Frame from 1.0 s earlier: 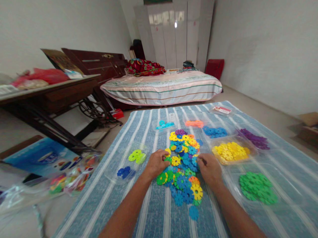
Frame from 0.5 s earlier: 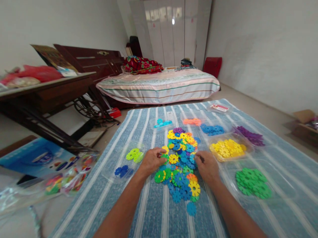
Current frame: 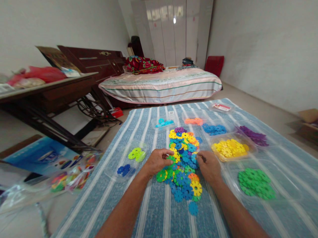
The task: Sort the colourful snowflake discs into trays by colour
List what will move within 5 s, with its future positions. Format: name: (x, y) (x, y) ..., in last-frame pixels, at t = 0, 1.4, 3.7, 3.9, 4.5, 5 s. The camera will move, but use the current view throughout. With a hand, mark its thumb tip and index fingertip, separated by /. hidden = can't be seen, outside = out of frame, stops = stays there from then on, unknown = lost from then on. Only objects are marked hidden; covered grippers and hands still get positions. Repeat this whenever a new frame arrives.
left hand: (172, 163)/(173, 156) (175, 159)/(176, 156) (204, 164)/(208, 163) (171, 169)/(174, 166) (159, 181)/(162, 180) (162, 180)/(164, 179)

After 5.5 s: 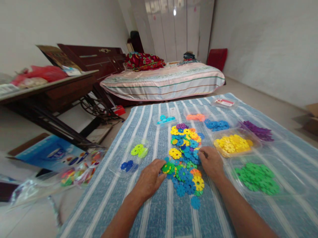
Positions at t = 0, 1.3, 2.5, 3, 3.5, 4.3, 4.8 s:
green snowflake disc: (166, 168) (165, 164) (234, 169) (248, 170) hidden hidden hidden
left hand: (165, 175)/(168, 166) (163, 163)/(164, 164) (225, 169)/(231, 169) (237, 169)/(244, 176) (208, 158)/(212, 160) (164, 176)/(169, 174) (164, 168)/(165, 172)

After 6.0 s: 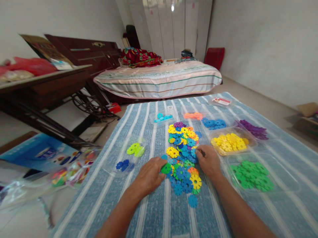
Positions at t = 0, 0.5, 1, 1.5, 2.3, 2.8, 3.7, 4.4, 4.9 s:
green snowflake disc: (166, 169) (164, 168) (165, 169) (165, 166) (209, 145) hidden hidden hidden hidden
green snowflake disc: hidden hidden hidden hidden hidden hidden (168, 170) (167, 168) (162, 163)
left hand: (162, 175)/(168, 170) (164, 171)/(167, 172) (163, 171)/(163, 175) (163, 165)/(164, 169) (206, 144)/(209, 148) unknown

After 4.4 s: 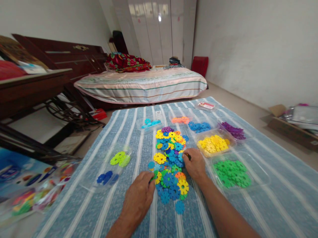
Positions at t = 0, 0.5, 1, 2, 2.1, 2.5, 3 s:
green snowflake disc: (154, 177) (148, 173) hidden hidden hidden hidden hidden
blue snowflake disc: hidden hidden hidden (167, 176) (162, 170) (190, 134) hidden
left hand: (153, 180)/(157, 179) (151, 172)/(154, 172) (193, 161)/(199, 159) (167, 178)/(164, 181) (169, 173)/(165, 176) (190, 132)/(189, 133) (176, 167)/(176, 170)

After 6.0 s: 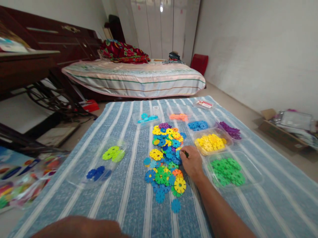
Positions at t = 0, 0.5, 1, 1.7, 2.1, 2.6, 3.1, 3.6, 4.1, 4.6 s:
green snowflake disc: hidden hidden hidden hidden hidden hidden (169, 178) (163, 174) hidden hidden

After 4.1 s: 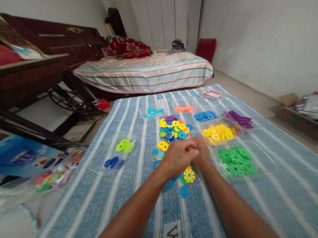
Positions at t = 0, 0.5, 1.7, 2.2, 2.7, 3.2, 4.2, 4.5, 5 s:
blue snowflake disc: (169, 184) hidden (168, 186) (155, 138) (166, 135) hidden hidden hidden hidden
blue snowflake disc: (184, 192) (184, 192) (184, 192) (184, 192) (184, 192) (184, 192) (188, 197) (188, 194) (174, 173)
left hand: (197, 154)/(198, 156) (178, 177)/(180, 175) (166, 191)/(166, 190) (157, 139)/(156, 138) (163, 132)/(162, 135) (180, 182)/(178, 185) (188, 200)/(187, 194) (187, 198)/(185, 200) (170, 176)/(176, 178)

